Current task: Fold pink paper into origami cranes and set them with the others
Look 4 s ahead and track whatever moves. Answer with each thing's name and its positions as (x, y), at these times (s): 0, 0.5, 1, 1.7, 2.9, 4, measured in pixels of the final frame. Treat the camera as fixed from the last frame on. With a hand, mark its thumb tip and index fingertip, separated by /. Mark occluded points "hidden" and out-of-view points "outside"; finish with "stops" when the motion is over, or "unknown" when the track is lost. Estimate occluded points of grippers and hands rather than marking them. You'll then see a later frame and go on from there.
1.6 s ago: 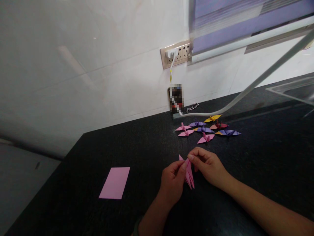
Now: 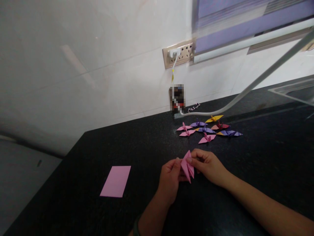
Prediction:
partly folded pink origami paper: (187, 166) (184, 165) (186, 163) (190, 167) (191, 180) (189, 174)
left hand: (181, 160)/(187, 162) (183, 164)/(178, 156) (189, 172)/(192, 172) (200, 194)/(198, 175) (192, 177)/(193, 177) (191, 176)/(192, 183)
right hand: (188, 161)/(189, 165) (187, 164)/(190, 166) (188, 165)/(190, 167) (192, 165)/(195, 166) (190, 172)/(191, 174) (193, 164)/(202, 175)

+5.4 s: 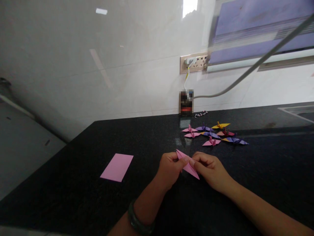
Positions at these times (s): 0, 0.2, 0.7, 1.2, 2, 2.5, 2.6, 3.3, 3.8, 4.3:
partly folded pink origami paper: (187, 164) (184, 158) (183, 155) (184, 156) (187, 159) (186, 159) stops
left hand: (188, 157)/(190, 163) (186, 154)/(188, 161) (185, 154)/(187, 155) (188, 155)/(189, 155) (191, 159)/(193, 159) stops
right hand: (191, 161)/(194, 170) (189, 163)/(193, 171) (191, 160)/(191, 160) (195, 159)/(188, 155) (194, 158)/(193, 158) (192, 159)/(193, 158) (192, 159)/(194, 159) (194, 161)/(192, 162) (193, 164)/(190, 165) (193, 164)/(188, 160)

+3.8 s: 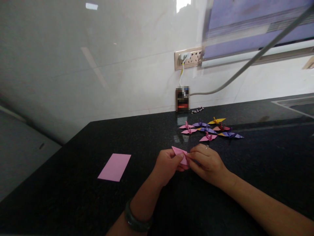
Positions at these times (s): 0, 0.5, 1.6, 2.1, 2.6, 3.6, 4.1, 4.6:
partly folded pink origami paper: (181, 155) (181, 155) (184, 157) (184, 158) (185, 158) (185, 157) (188, 162) (181, 151)
left hand: (186, 155)/(190, 157) (185, 154)/(189, 156) (185, 151)/(188, 155) (184, 149)/(186, 154) (184, 150)/(185, 153) (183, 151)/(185, 154) (189, 158)/(189, 160) (182, 149)/(183, 153)
right hand: (190, 160)/(187, 161) (190, 159)/(185, 156) (188, 154)/(190, 160) stops

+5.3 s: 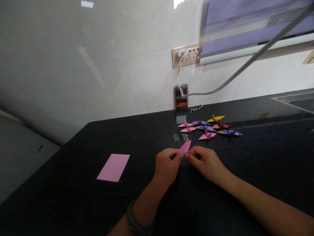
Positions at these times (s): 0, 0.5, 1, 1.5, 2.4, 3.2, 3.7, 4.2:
left hand: (183, 153)/(186, 153) (187, 155)/(189, 158) (182, 151)/(184, 156) (183, 153)/(185, 161) (190, 159)/(190, 162) (189, 156)/(190, 161) (189, 157)/(191, 161) (189, 157)/(192, 163)
right hand: (187, 154)/(192, 162) (190, 156)/(196, 163) (187, 152)/(187, 155) (186, 153)/(189, 158) stops

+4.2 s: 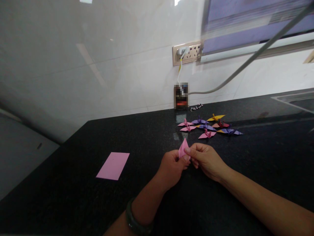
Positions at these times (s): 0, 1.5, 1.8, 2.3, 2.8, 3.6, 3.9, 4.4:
partly folded pink origami paper: (184, 150) (186, 148) (188, 147) (186, 150) (186, 154) (188, 157) (188, 154) (187, 152)
left hand: (189, 156)/(192, 161) (191, 156)/(190, 161) (189, 155)/(185, 143) (180, 149)/(182, 144) (185, 153)/(186, 152) (186, 153)/(187, 155) (186, 153)/(185, 152) (187, 154)/(190, 152)
right hand: (187, 149)/(191, 157) (192, 144)/(194, 156) (194, 142)/(195, 151) (191, 153)/(185, 152) (189, 154)/(185, 151) (195, 154)/(188, 155) (191, 152)/(186, 147) (190, 154)/(185, 153)

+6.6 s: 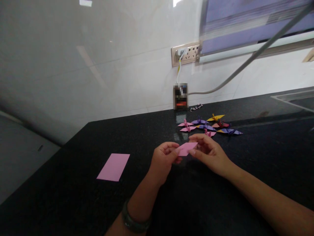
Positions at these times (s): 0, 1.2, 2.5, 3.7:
partly folded pink origami paper: (186, 149) (184, 153) (182, 156) (185, 159)
left hand: (181, 149)/(180, 147) (184, 153)/(184, 152) (183, 149)/(184, 146) (186, 158)/(186, 158)
right hand: (191, 152)/(189, 140) (190, 152)/(188, 153) (187, 161)/(186, 150) (191, 157)/(186, 158)

